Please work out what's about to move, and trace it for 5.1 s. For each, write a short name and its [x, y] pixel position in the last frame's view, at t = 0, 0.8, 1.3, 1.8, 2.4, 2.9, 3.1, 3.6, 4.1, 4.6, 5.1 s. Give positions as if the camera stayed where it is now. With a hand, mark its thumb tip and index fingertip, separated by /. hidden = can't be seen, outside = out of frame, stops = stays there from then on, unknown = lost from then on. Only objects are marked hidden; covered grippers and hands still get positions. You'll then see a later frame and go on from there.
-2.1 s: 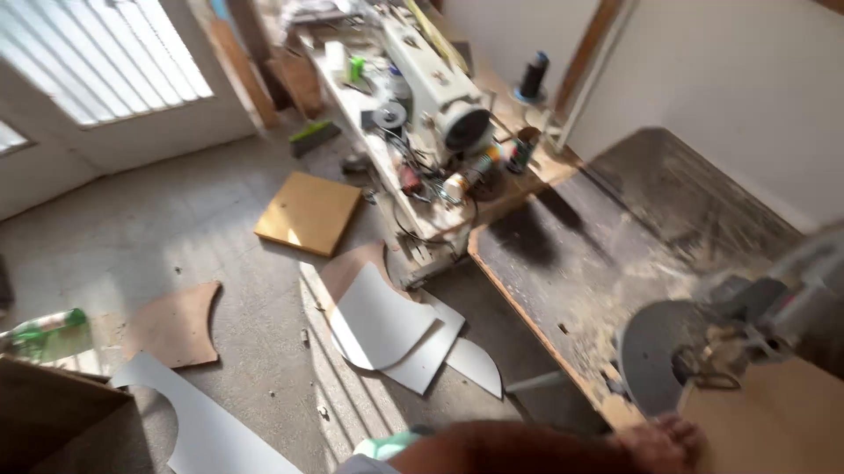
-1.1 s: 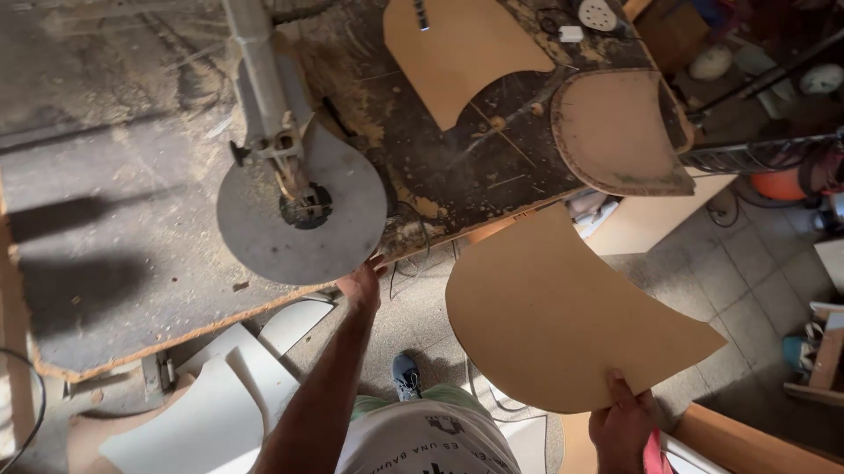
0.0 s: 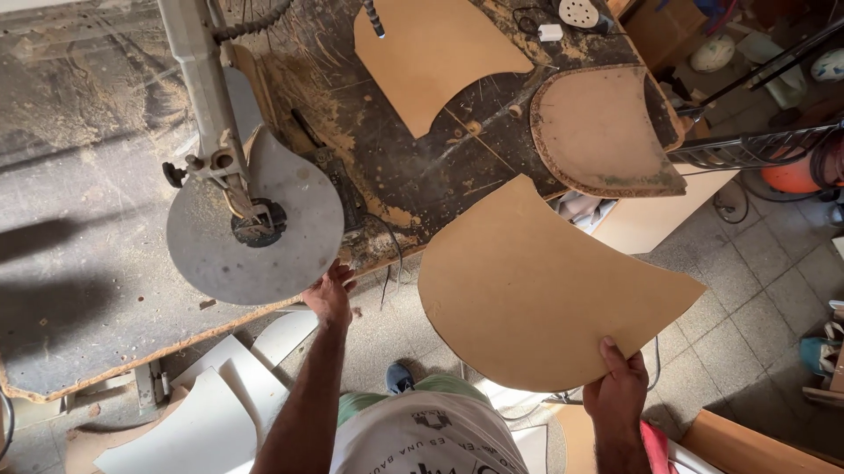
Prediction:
brown arched MDF panel: [547, 290] [610, 191] [594, 175] stops
brown arched MDF panel: [433, 55] [433, 55] [437, 37] [439, 30] [455, 127] [415, 207] [404, 213] [386, 200] [376, 180] stops
left hand: [334, 260]/[339, 259] [332, 261]/[340, 259] [371, 293]/[379, 295] [368, 364]/[375, 366] [446, 269]/[443, 257] [403, 300]/[415, 300] [390, 302]/[394, 313] [369, 311]/[386, 324] [355, 294]/[371, 313] [349, 297]/[364, 314] [344, 300]/[360, 318]
right hand: [606, 340]/[612, 329] [638, 230]/[649, 236] [404, 125]/[450, 98] [460, 97]/[454, 108] [520, 205]/[512, 187] [455, 343]/[451, 307] [472, 258]/[467, 242] [427, 212]/[438, 209] [416, 199]/[430, 199] [410, 201]/[427, 203] [411, 205]/[431, 209]

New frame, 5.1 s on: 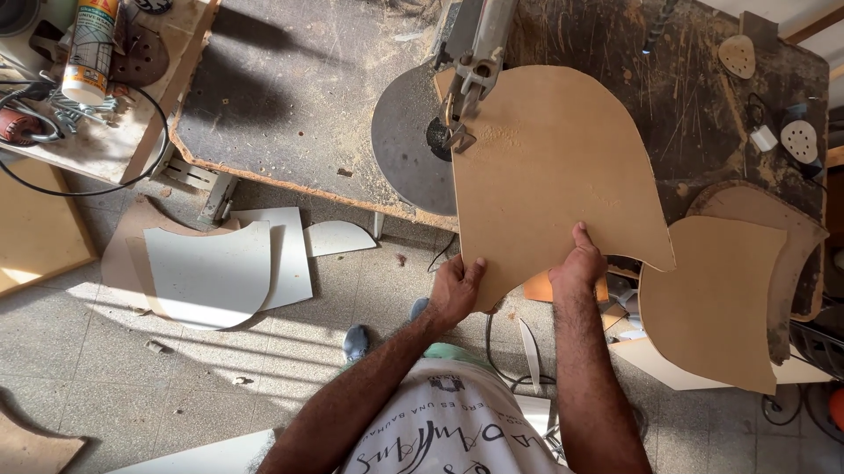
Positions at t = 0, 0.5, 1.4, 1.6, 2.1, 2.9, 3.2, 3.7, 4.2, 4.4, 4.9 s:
brown arched MDF panel: [554, 175] [553, 176] [551, 176] [551, 177] [551, 176] [549, 176] [549, 185] [500, 228] [645, 324] [660, 343] [639, 295]
left hand: [500, 257]/[497, 280] [499, 257]/[497, 277] [493, 255]/[489, 274] [491, 255]/[488, 275] [490, 256]/[488, 275] [483, 250]/[480, 270] [485, 260]/[482, 282] [477, 333]/[480, 344] [549, 353]/[544, 361] [604, 327]/[580, 323] [659, 318]/[653, 327]
right hand: [574, 216]/[584, 230] [573, 218]/[581, 231] [571, 222]/[586, 235] [572, 222]/[587, 235] [570, 223]/[587, 237] [569, 223]/[584, 238] [571, 230]/[584, 244] [569, 282]/[579, 278] [727, 372]/[739, 370] [784, 361]/[783, 350] [760, 313]/[766, 318]

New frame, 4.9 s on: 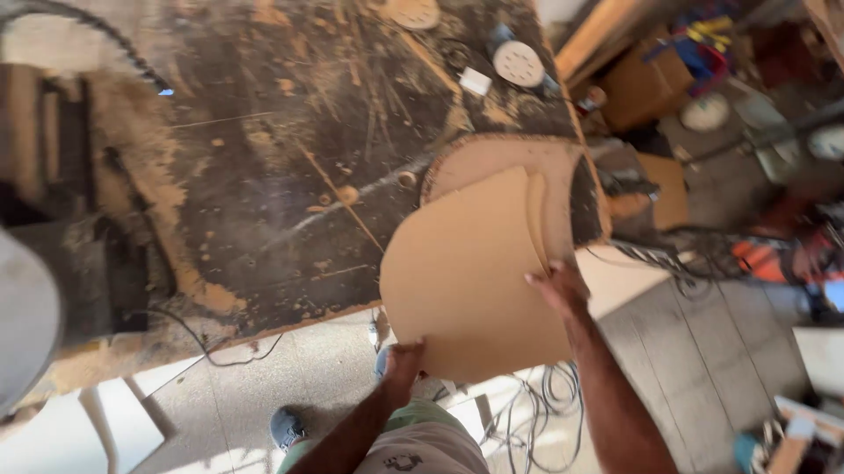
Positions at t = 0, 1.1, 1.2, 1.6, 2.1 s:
brown arched MDF panel: [485, 263] [289, 158] [289, 158] hidden hidden
brown arched MDF panel: [468, 276] [350, 111] [350, 111] [350, 111] hidden
left hand: [424, 334]/[430, 343] outside outside outside unknown
right hand: [524, 275]/[539, 272] [334, 229]/[318, 213] [318, 292]/[315, 290] outside outside

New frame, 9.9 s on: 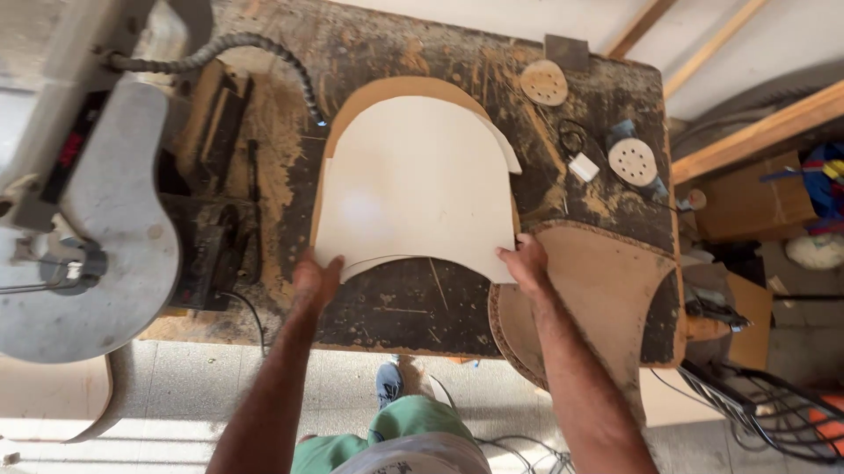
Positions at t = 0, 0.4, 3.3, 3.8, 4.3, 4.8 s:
white arched panel: [415, 187] [424, 163] hidden hidden hidden hidden
left hand: [343, 258]/[316, 253] [345, 235]/[317, 218] outside outside outside outside
right hand: [491, 250]/[515, 235] [490, 237]/[512, 221] [275, 460]/[280, 453] outside outside outside

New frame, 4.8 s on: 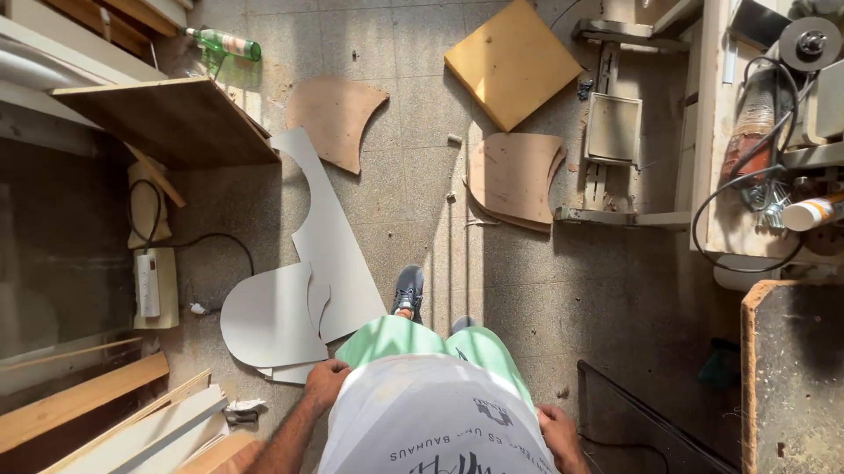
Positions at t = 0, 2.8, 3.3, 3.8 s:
left hand: [351, 371]/[352, 373] outside outside [301, 392]/[299, 396]

